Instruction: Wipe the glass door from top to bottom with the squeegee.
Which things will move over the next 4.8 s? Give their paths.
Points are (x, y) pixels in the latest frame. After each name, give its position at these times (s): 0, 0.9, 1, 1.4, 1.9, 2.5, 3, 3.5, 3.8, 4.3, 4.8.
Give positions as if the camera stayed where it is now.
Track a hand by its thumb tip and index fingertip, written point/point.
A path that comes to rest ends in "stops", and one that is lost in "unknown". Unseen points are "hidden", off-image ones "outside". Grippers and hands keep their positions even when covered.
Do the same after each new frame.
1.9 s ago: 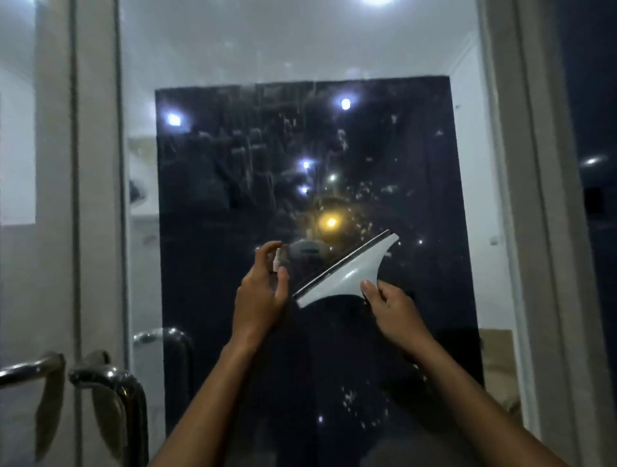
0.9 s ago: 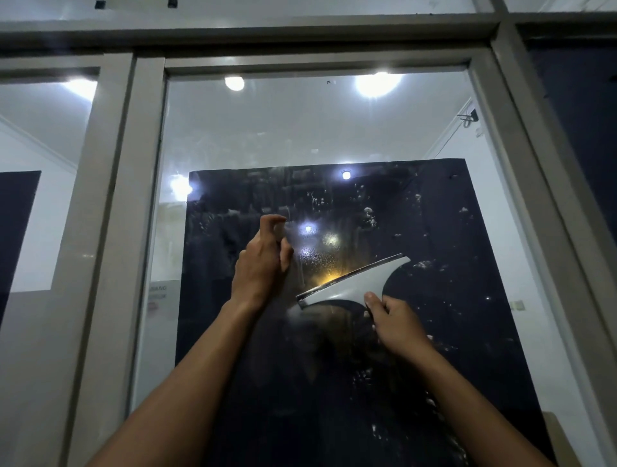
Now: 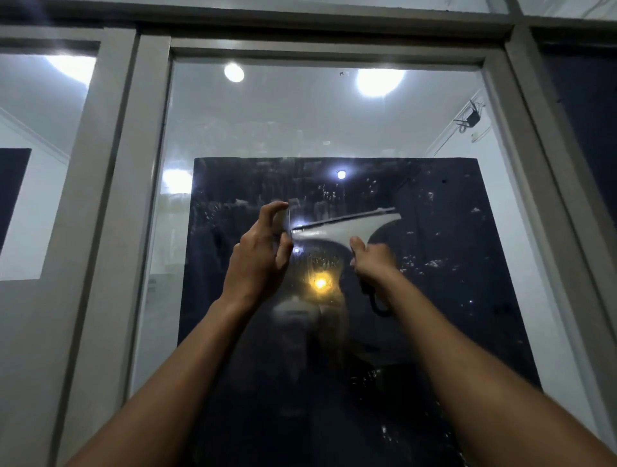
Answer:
white squeegee: (351, 234) (366, 257) (356, 244) (360, 238) (293, 244) (278, 245) (307, 247) (309, 249) (244, 254) (320, 264) (328, 268)
small clear spray bottle: (281, 227) (270, 233) (271, 232) (277, 232) (262, 235) (251, 236) (241, 241) (218, 252) (201, 245) (190, 242) (195, 230)
left hand: (285, 232)/(284, 203) (277, 236)/(278, 210) (276, 235)/(277, 210) (283, 236)/(282, 214) (269, 238)/(267, 216) (258, 239)/(257, 217) (246, 244)/(246, 223) (224, 255)/(224, 233) (208, 248)/(207, 225) (196, 244)/(194, 222) (199, 234)/(195, 210)
right hand: (351, 234)/(352, 261) (372, 253)/(389, 284) (358, 238)/(380, 260) (362, 234)/(379, 251) (303, 244)/(329, 255) (282, 245)/(314, 260) (307, 245)/(334, 261) (308, 247)/(334, 263) (265, 253)/(278, 267) (320, 260)/(348, 284) (319, 264)/(342, 289)

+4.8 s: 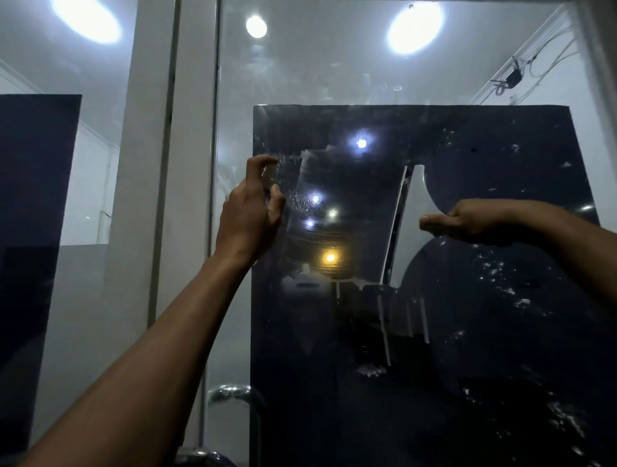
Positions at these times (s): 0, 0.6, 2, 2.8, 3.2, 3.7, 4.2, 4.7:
white squeegee: (416, 223) (289, 210) (282, 214) (282, 154) (290, 183) (285, 266) (290, 273) (314, 274)
small clear spray bottle: (270, 180) (246, 181) (196, 207) (189, 202) (203, 207) (207, 222) (211, 241) (228, 258)
left hand: (275, 185)/(270, 159) (254, 185)/(249, 158) (206, 206)/(202, 176) (200, 202)/(194, 173) (213, 206)/(207, 177) (219, 221)/(214, 192) (220, 238)/(218, 209) (236, 257)/(235, 229)
right hand: (412, 218)/(428, 247) (297, 204)/(314, 224) (294, 210)/(311, 231) (282, 151)/(279, 173) (294, 177)/(281, 197) (283, 264)/(268, 297) (292, 273)/(293, 315) (318, 270)/(348, 291)

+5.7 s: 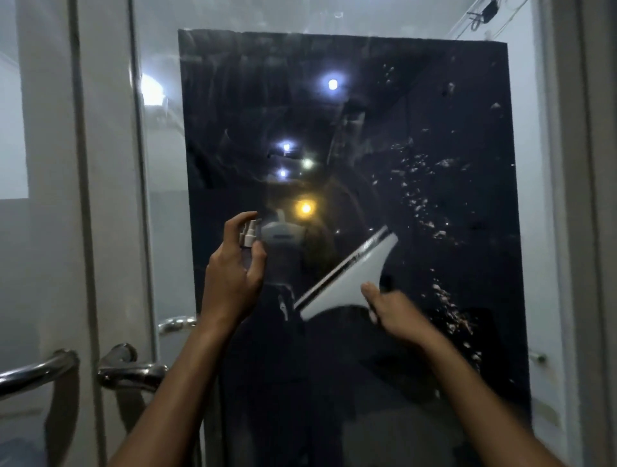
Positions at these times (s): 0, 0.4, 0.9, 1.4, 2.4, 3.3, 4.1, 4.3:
white squeegee: (358, 282) (358, 278) (384, 358) (394, 388) (299, 281) (315, 353) (330, 330) (340, 333)
small clear spray bottle: (249, 243) (266, 275) (294, 323) (328, 387) (239, 338) (244, 369) (257, 330) (253, 325)
left hand: (258, 242)/(255, 215) (275, 272)/(273, 246) (304, 317)/(301, 291) (339, 382)/(334, 353) (249, 330)/(245, 304) (255, 359)/(251, 332) (265, 325)/(260, 301) (261, 318)/(256, 298)
right hand: (362, 282)/(373, 322) (363, 279)/(361, 317) (389, 362)/(389, 404) (401, 397)/(403, 441) (302, 285)/(290, 319) (316, 364)/(305, 405) (337, 331)/(352, 371) (347, 335)/(371, 374)

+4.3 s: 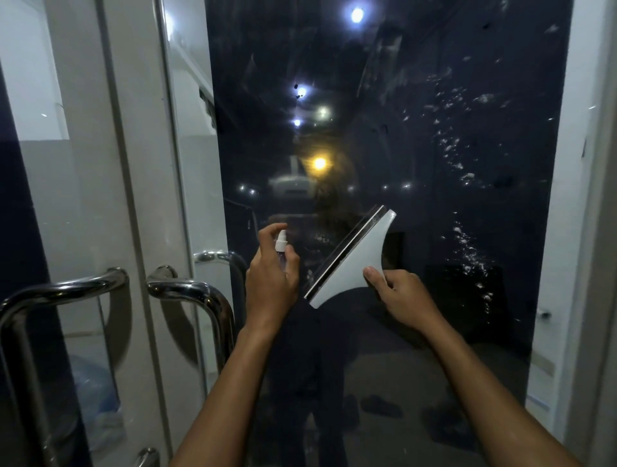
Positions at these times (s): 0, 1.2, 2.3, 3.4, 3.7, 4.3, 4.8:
white squeegee: (361, 264) (329, 267) (297, 250) (254, 207) (284, 297) (278, 314) (320, 320)
small clear spray bottle: (281, 251) (235, 250) (203, 257) (171, 227) (175, 244) (175, 276) (218, 283)
left hand: (288, 245)/(283, 227) (245, 242)/(237, 216) (218, 248)/(208, 217) (185, 218)/(173, 187) (190, 237)/(177, 204) (194, 265)/(183, 234) (236, 274)/(228, 242)
right hand: (367, 266)/(387, 301) (332, 264)/(349, 286) (296, 245)/(322, 261) (253, 202)/(279, 217) (283, 305)/(282, 342) (281, 321)/(271, 348) (326, 323)/(310, 353)

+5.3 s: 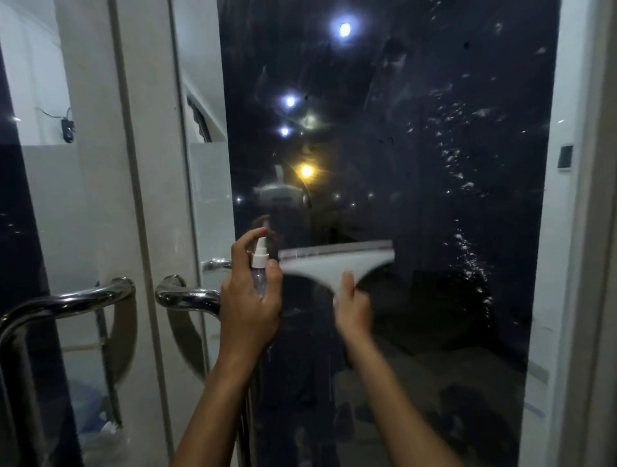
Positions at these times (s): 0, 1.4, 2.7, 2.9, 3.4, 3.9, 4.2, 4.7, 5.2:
white squeegee: (341, 267) (367, 208) (292, 284) (307, 363) (296, 347) (348, 332) (429, 330) (279, 380) (351, 400)
small clear spray bottle: (259, 268) (238, 222) (283, 351) (273, 370) (281, 371) (305, 374) (308, 386) (263, 429) (288, 434)
left hand: (273, 260)/(268, 231) (253, 214)/(247, 183) (295, 342)/(287, 311) (286, 362)/(279, 333) (293, 363)/(287, 334) (315, 364)/(311, 337) (316, 376)/(313, 349) (275, 417)/(267, 390) (298, 422)/(291, 393)
right hand: (348, 273)/(332, 302) (368, 201)/(387, 225) (295, 287)/(290, 324) (310, 365)/(319, 405) (302, 348)/(325, 354) (350, 334)/(377, 347) (434, 333)/(451, 354) (282, 384)/(303, 390) (353, 411)/(375, 416)

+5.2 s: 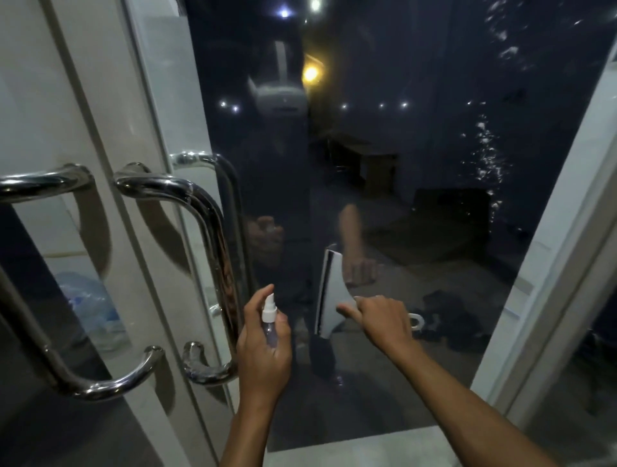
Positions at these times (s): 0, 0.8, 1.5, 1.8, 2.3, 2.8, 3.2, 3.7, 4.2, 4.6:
white squeegee: (338, 298) (458, 289) (474, 290) (472, 334) (494, 290) (495, 77) outside outside outside outside
small clear spray bottle: (270, 323) (358, 298) (427, 282) (427, 283) (427, 224) (409, 33) outside outside outside outside
left hand: (281, 313)/(274, 287) (366, 292)/(366, 266) (434, 278)/(435, 254) (434, 279)/(432, 255) (434, 218)/(439, 193) (421, 26)/outside outside outside outside outside
right hand: (340, 306)/(360, 311) (462, 293)/(477, 299) (482, 292)/(479, 322) (478, 339)/(473, 364) (505, 291)/(481, 311) (525, 61)/(511, 114) outside/(536, 19) outside outside outside

